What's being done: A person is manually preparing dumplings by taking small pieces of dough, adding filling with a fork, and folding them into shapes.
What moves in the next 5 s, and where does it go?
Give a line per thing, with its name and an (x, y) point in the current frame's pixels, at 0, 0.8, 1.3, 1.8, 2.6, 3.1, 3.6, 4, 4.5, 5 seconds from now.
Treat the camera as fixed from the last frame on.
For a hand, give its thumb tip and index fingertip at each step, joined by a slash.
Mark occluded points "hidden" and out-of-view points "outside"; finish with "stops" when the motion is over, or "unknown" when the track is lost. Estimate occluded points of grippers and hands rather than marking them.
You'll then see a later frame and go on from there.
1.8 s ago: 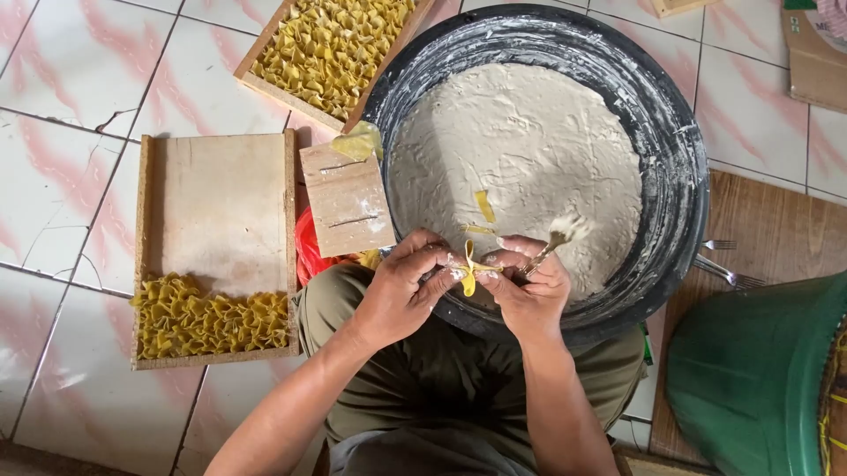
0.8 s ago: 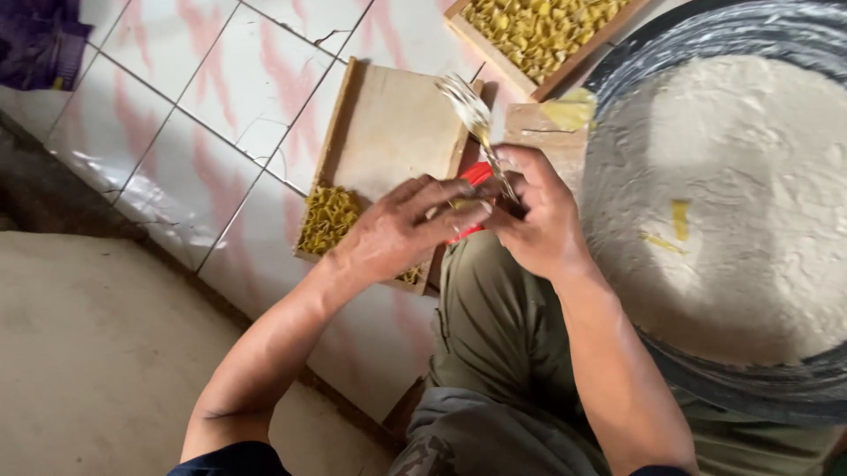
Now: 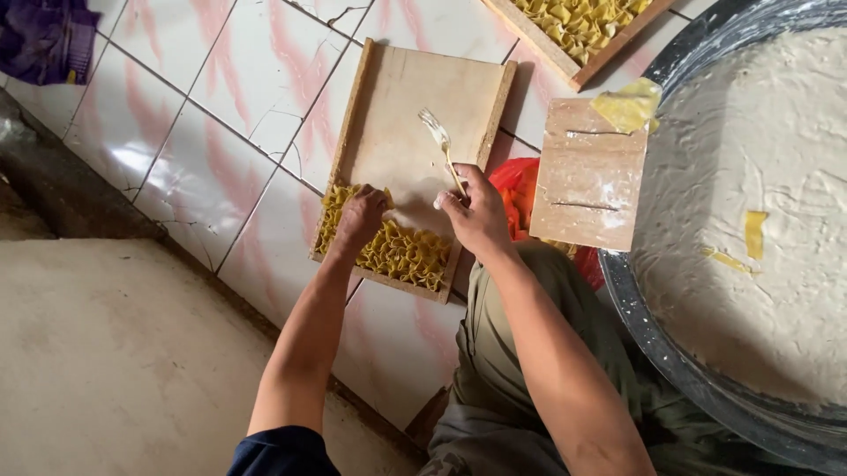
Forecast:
metal fork: (447, 156) (443, 153) (813, 193) (781, 233) (743, 214) (727, 217) (730, 221) (726, 220) (736, 229) (758, 227)
stack of yellow wrappers: hidden hidden hidden hidden hidden hidden hidden hidden (474, 206) (612, 195)
left hand: (388, 204)/(389, 203) (371, 213)/(378, 202) (568, 150)/(582, 144) (507, 188)/(514, 183) (613, 166)/(626, 159) (557, 198)/(566, 188) (558, 182)/(562, 168) (522, 183)/(521, 169) (470, 196)/(464, 189) (602, 182)/(585, 162)
right hand: (445, 196)/(448, 170) (438, 194)/(444, 168) (781, 247)/(782, 213) (768, 258)/(774, 237) (734, 250)/(746, 224) (725, 252)/(731, 229) (726, 253)/(732, 231) (726, 255)/(730, 233) (725, 265)/(734, 242) (747, 269)/(753, 248)

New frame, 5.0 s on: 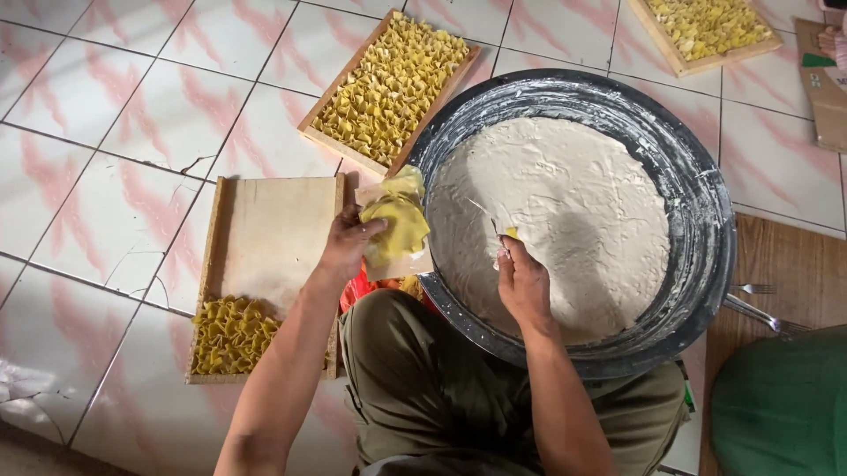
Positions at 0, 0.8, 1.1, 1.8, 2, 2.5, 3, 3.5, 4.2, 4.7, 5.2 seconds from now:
metal fork: (495, 226) (493, 226) (492, 226) (490, 231) (489, 239) (496, 250) (503, 261) (511, 273) (577, 282) (583, 275) (585, 285)
yellow dumpling wrapper: hidden hidden hidden (352, 208) (353, 213) (440, 241) (418, 247) (487, 261) (489, 257) (508, 290) (517, 288)
left hand: (389, 220)/(377, 212) (377, 226)/(359, 186) (414, 243)/(408, 240) (325, 190)/(346, 186) (346, 198)/(351, 196) (429, 222)/(432, 221) (399, 229)/(407, 227) (461, 243)/(479, 243) (467, 231)/(480, 238) (509, 265)/(527, 272) (496, 296)/(501, 284)
right hand: (502, 253)/(499, 239) (499, 253)/(497, 240) (500, 256)/(496, 242) (498, 259)/(495, 244) (500, 269)/(492, 250) (510, 318)/(496, 303) (513, 319)/(502, 317) (515, 309)/(519, 283) (551, 305)/(557, 290) (536, 296)/(538, 289) (535, 290)/(538, 284)

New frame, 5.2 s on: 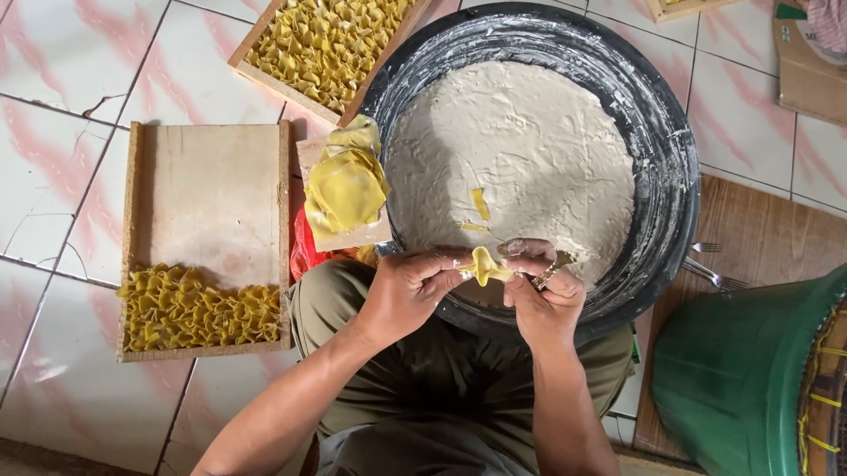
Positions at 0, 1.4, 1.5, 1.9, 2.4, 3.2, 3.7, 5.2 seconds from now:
metal fork: (556, 263) (398, 206) (398, 199) (393, 199) (429, 209) (425, 201) (423, 193) (432, 200)
yellow dumpling wrapper: (483, 266) (384, 256) (384, 258) (374, 249) (229, 250) (219, 251) (158, 227) hidden
left hand: (460, 274)/(466, 261) (369, 266)/(398, 257) (362, 264)/(390, 256) (351, 259)/(370, 263) (227, 264)/(228, 263) (208, 257)/(215, 254) (165, 232)/(168, 227) (366, 201)/(364, 192)
right hand: (502, 269)/(506, 261) (388, 258)/(408, 191) (379, 257)/(401, 190) (387, 240)/(403, 186) (429, 228)/(429, 207) (428, 226)/(429, 205) (431, 222)/(425, 201) (434, 221)/(433, 201)

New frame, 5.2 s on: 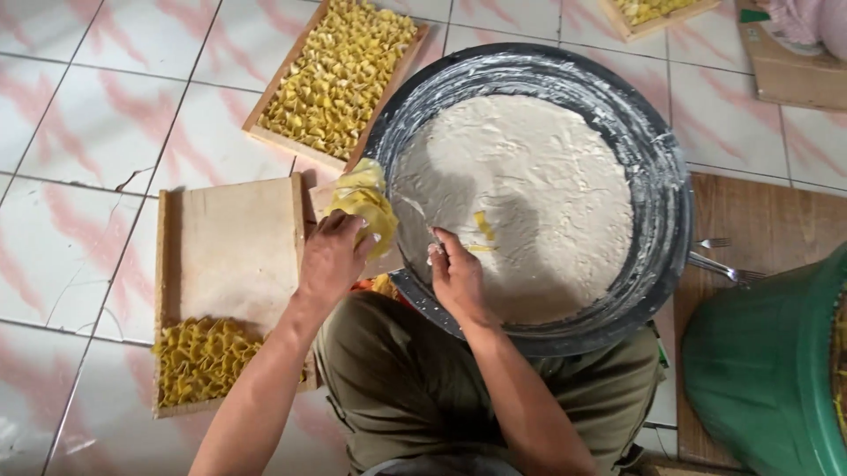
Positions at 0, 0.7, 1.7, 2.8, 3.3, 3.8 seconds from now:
metal fork: (430, 227) (425, 232) (424, 230) (420, 207) stops
yellow dumpling wrapper: hidden hidden (326, 224) (401, 267) (390, 271) (394, 271)
left hand: (369, 236)/(366, 227) (364, 237)/(362, 232) (313, 222)/(310, 225) (415, 258)/(415, 257) (383, 249)/(383, 254) (393, 258)/(394, 258)
right hand: (435, 247)/(431, 228) (430, 254)/(426, 236) (429, 251)/(425, 233) (405, 243)/(410, 239) (399, 254)/(404, 242) (406, 251)/(408, 245)

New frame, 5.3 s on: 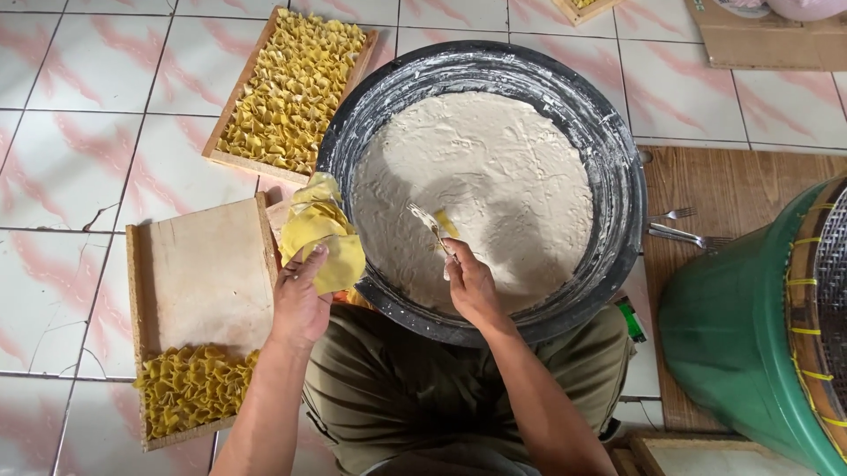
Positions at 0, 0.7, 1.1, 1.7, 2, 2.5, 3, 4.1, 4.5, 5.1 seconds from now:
metal fork: (438, 234) hidden hidden (441, 274) (431, 253) (484, 250) (493, 234) (500, 249) (485, 252) (494, 235)
yellow dumpling wrapper: (333, 262) (321, 261) (334, 257) (350, 253) (415, 238) (404, 235) (416, 244) (414, 250) (429, 249) (435, 259)
left hand: (319, 246)/(325, 241) (300, 244)/(307, 240) (310, 237)/(319, 231) (327, 237)/(339, 228) (378, 221)/(396, 215) (376, 212)/(393, 214) (397, 222)/(405, 227) (394, 229)/(404, 230) (410, 230)/(418, 231) (433, 238)/(442, 237)
right hand: (451, 263)/(442, 243) (444, 283)/(434, 276) (461, 300)/(445, 291) (469, 291)/(457, 279) (446, 283)/(440, 259) (481, 260)/(475, 246) (465, 266)/(469, 250) (465, 270)/(467, 259) (455, 258)/(452, 242) (457, 263)/(461, 252)

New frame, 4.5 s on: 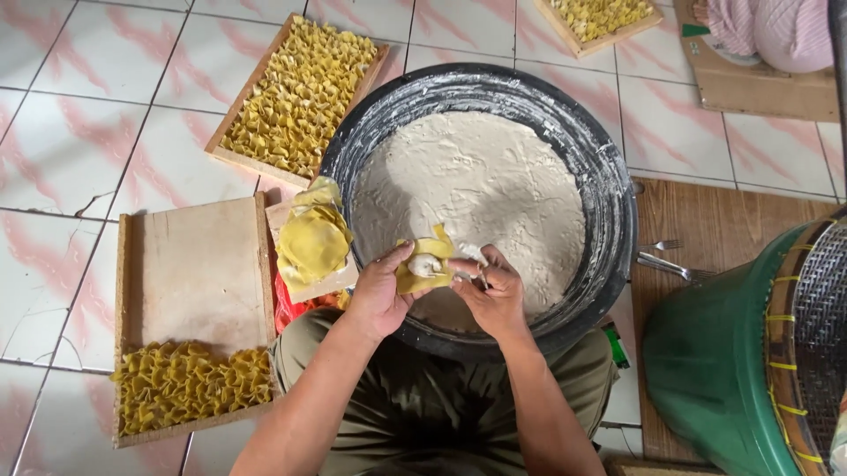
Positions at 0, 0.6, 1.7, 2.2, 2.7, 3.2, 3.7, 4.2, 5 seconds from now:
metal fork: (482, 272) (492, 256) (519, 247) (542, 241) (540, 244) (538, 245) (532, 247) (525, 248) (463, 260)
yellow dumpling wrapper: (426, 264) (432, 275) (450, 257) (455, 260) (455, 263) (456, 266) (455, 273) (450, 274) (416, 294)
left hand: (409, 245)/(417, 246) (432, 255)/(441, 254) (427, 267)/(425, 257) (431, 267)/(432, 255) (429, 264)/(430, 259) (435, 270)/(438, 263) (441, 274)/(440, 268) (438, 272)/(436, 273) (403, 295)/(401, 293)
right hand: (452, 276)/(451, 260) (454, 281)/(458, 271) (467, 262)/(474, 254) (470, 267)/(495, 245) (468, 271)/(494, 242) (468, 272)/(493, 244) (460, 275)/(488, 243) (455, 278)/(488, 240) (417, 293)/(435, 244)

